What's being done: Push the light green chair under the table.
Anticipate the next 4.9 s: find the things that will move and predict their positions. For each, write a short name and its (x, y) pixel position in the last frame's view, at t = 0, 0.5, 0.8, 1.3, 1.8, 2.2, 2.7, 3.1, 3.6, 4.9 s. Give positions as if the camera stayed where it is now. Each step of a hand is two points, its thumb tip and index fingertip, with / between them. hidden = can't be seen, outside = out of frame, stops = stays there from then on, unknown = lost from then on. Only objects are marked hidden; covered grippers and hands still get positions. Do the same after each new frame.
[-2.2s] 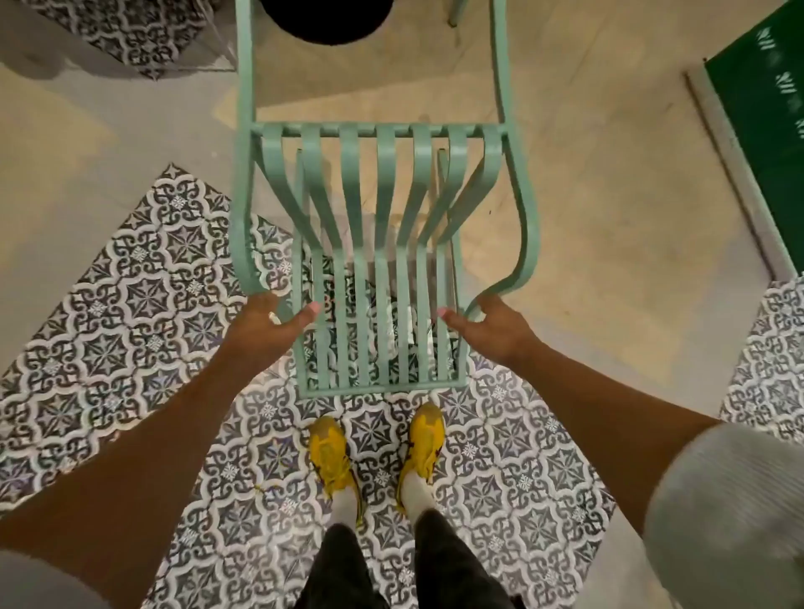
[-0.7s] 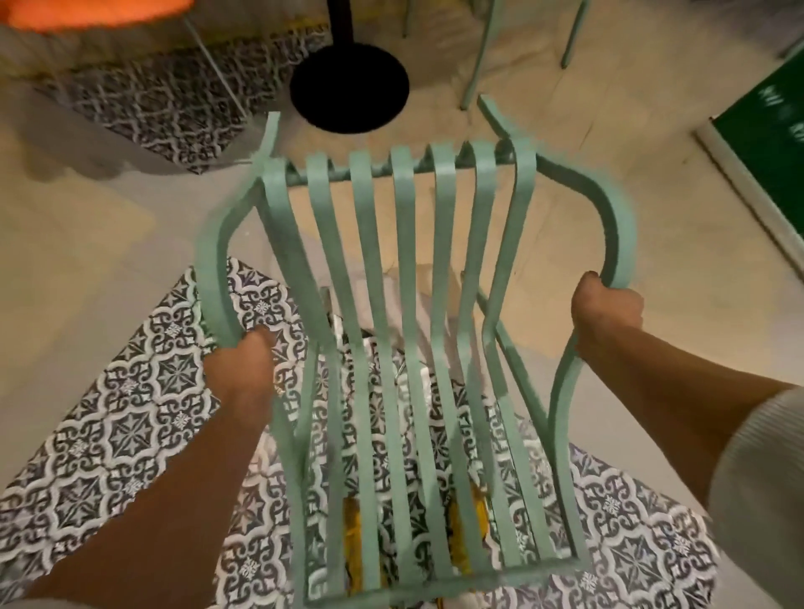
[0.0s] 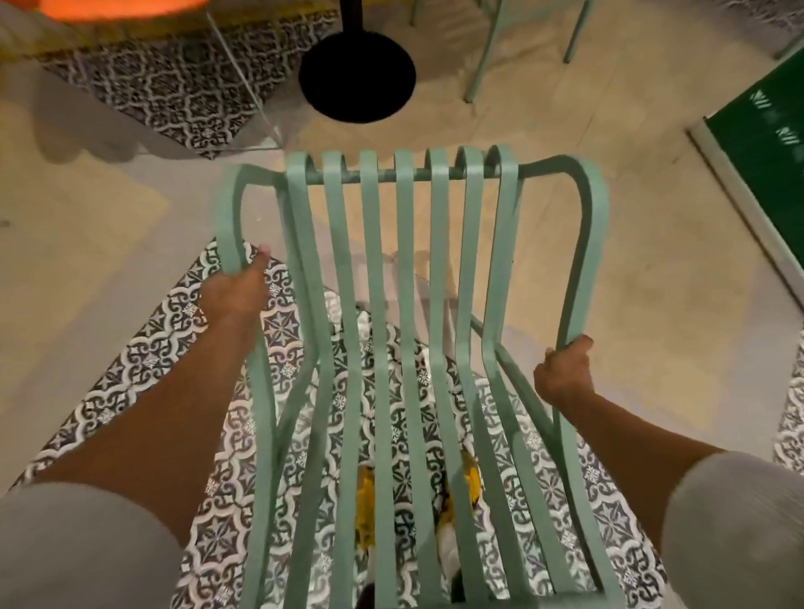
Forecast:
light green slatted chair: (407, 352) (407, 352) (407, 352) (407, 403) (403, 389) (403, 391) (397, 447) (417, 438) (427, 409) (410, 206)
left hand: (267, 245)/(261, 277) (287, 364)/(284, 399) (273, 356)/(264, 374) (269, 372)/(258, 396) (272, 339)/(255, 363) (306, 409)/(273, 365) (354, 604)/(320, 535) (401, 592)/(334, 535) (385, 538)/(326, 513) (392, 307)/(334, 307)
right hand: (546, 362)/(566, 349) (549, 321)/(547, 367) (547, 304)/(549, 358) (545, 337)/(564, 386) (540, 326)/(558, 341) (507, 381)/(531, 353) (515, 578)/(538, 530) (499, 579)/(559, 536) (506, 533)/(557, 504) (489, 287)/(526, 270)

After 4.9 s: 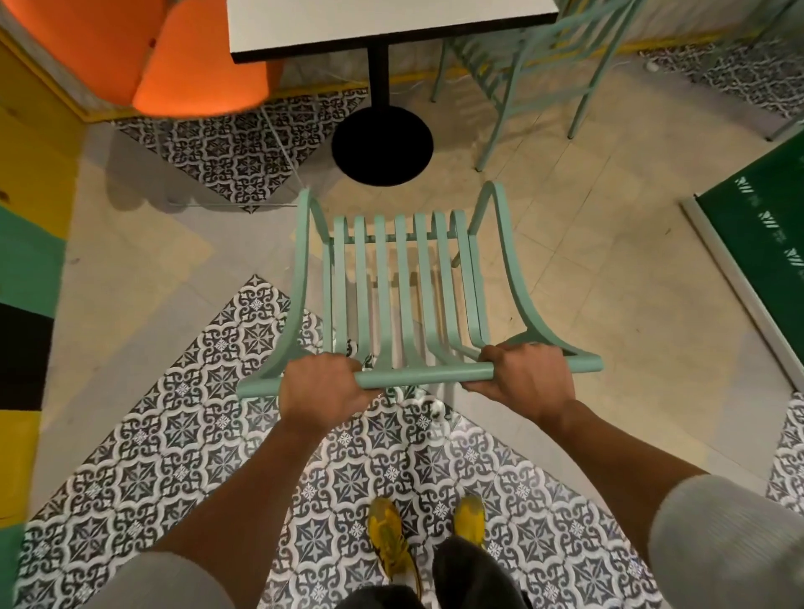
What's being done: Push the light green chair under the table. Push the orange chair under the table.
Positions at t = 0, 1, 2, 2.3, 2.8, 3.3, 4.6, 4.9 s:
light green slatted chair: (406, 311) (414, 230) (407, 176) (408, 165) (410, 155) (408, 146) (293, 129) (293, 129)
left hand: (388, 388)/(345, 382) (410, 260)/(366, 264) (403, 180)/(365, 195) (399, 174)/(366, 180) (403, 161)/(371, 165) (404, 153)/(372, 158) (263, 112)/(208, 109) (97, 109)/(50, 100)
right hand: (460, 379)/(492, 363) (472, 247)/(498, 241) (461, 168)/(485, 174) (460, 154)/(484, 159) (465, 139)/(488, 146) (463, 139)/(491, 138) (288, 86)/(297, 70) (137, 71)/(174, 47)

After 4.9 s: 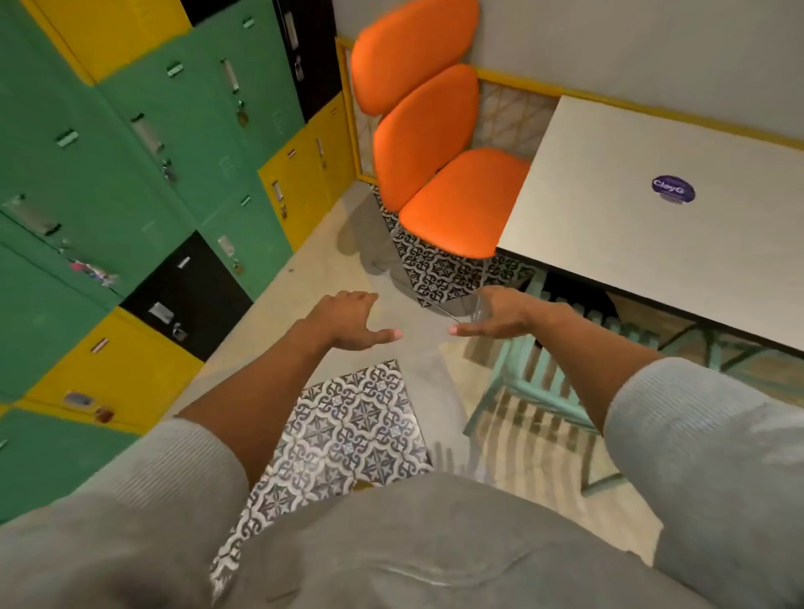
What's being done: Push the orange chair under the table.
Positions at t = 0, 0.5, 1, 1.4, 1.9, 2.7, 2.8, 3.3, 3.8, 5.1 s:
orange padded chair: (440, 157) (440, 157) (440, 157) (440, 157) (446, 156) (450, 155) (454, 155) (450, 162) (450, 160) (479, 162)
left hand: (403, 333)/(376, 290) (320, 201)/(312, 167) (321, 97)/(320, 75) (323, 57)/(338, 26) (329, 32)/outside (385, 7)/(420, 23) (387, 7)/(419, 26) (396, 15)/(423, 24) (395, 15)/(422, 24) (424, 21)/(448, 25)
right hand: (445, 329)/(473, 290) (366, 190)/(404, 170) (355, 87)/(389, 88) (341, 46)/(384, 56) (351, 40)/(381, 56) (370, 15)/(367, 46) (375, 14)/(368, 41) (385, 12)/(380, 40) (385, 16)/(378, 37) (422, 24)/(415, 50)

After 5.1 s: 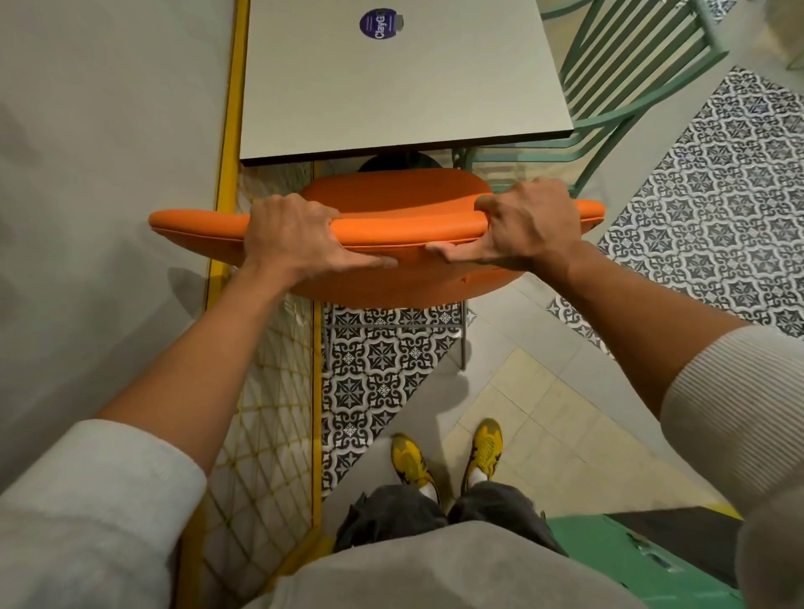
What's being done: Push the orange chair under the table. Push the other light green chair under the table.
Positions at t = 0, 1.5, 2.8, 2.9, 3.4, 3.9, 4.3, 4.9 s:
light green slatted chair: (597, 107) (597, 107) (597, 107) (597, 107) (597, 107) (597, 107) (597, 107) (569, 86)
orange padded chair: (392, 239) (384, 241) (426, 236) stops
left hand: (392, 258)/(329, 242) (383, 266)/(313, 260) (732, 126)/(679, 128) (757, 101)/(706, 100) (755, 49)/(713, 46) (741, 4)/(696, 14) outside/(687, 13) outside/(695, 7)
right hand: (436, 237)/(499, 228) (429, 255)/(491, 239) (796, 122)/(783, 113) outside/(798, 84) outside outside outside outside

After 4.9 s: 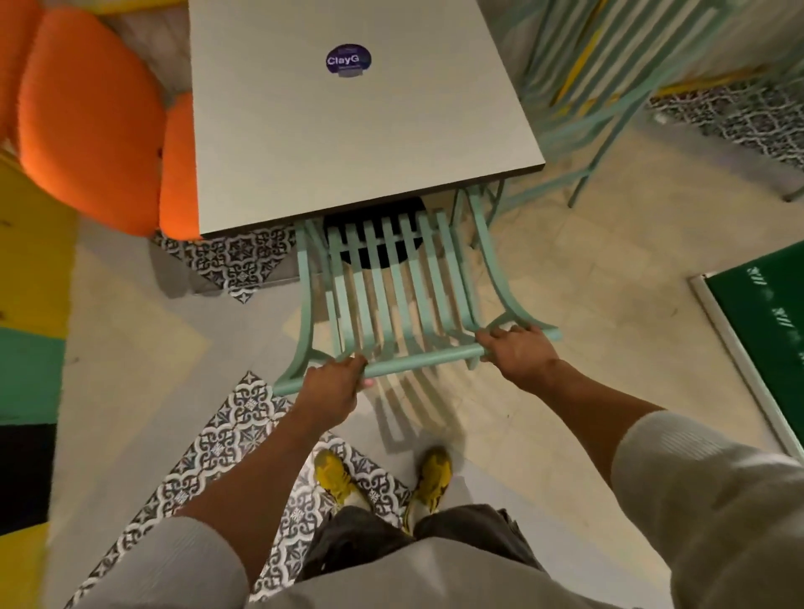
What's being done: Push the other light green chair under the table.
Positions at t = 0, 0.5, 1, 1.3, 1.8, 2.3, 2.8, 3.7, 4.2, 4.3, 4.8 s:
light green slatted chair: (402, 308) (403, 300) (403, 297) (430, 306) stops
light green slatted chair: (584, 88) (584, 88) (584, 88) (584, 88) (584, 88) (584, 88) (584, 88) (592, 45) (591, 56) (592, 58) (605, 44)
left hand: (368, 375)/(361, 361) (369, 364)/(360, 352) (375, 364)/(361, 350) (422, 324)/(393, 316) (571, 250)/(528, 237) (647, 136)/(600, 132) outside outside (707, 25)/(674, 22) (697, 17)/(668, 27) (699, 16)/(676, 21)
right hand: (488, 351)/(483, 333) (486, 343)/(479, 322) (483, 343)/(480, 324) (491, 319)/(498, 298) (680, 232)/(670, 210) (723, 113)/(709, 89) outside outside outside outside outside

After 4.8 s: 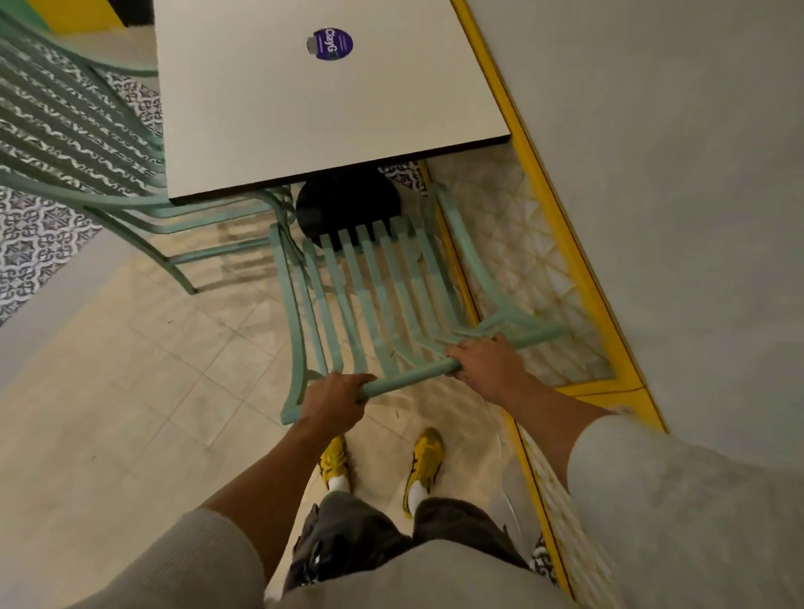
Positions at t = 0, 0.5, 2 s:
light green slatted chair: (389, 314) (399, 303) (396, 260)
left hand: (363, 393)/(372, 372) (369, 379)/(381, 364) (401, 309)/(385, 281)
right hand: (449, 368)/(453, 351) (469, 345)/(460, 334) (427, 312)/(447, 290)

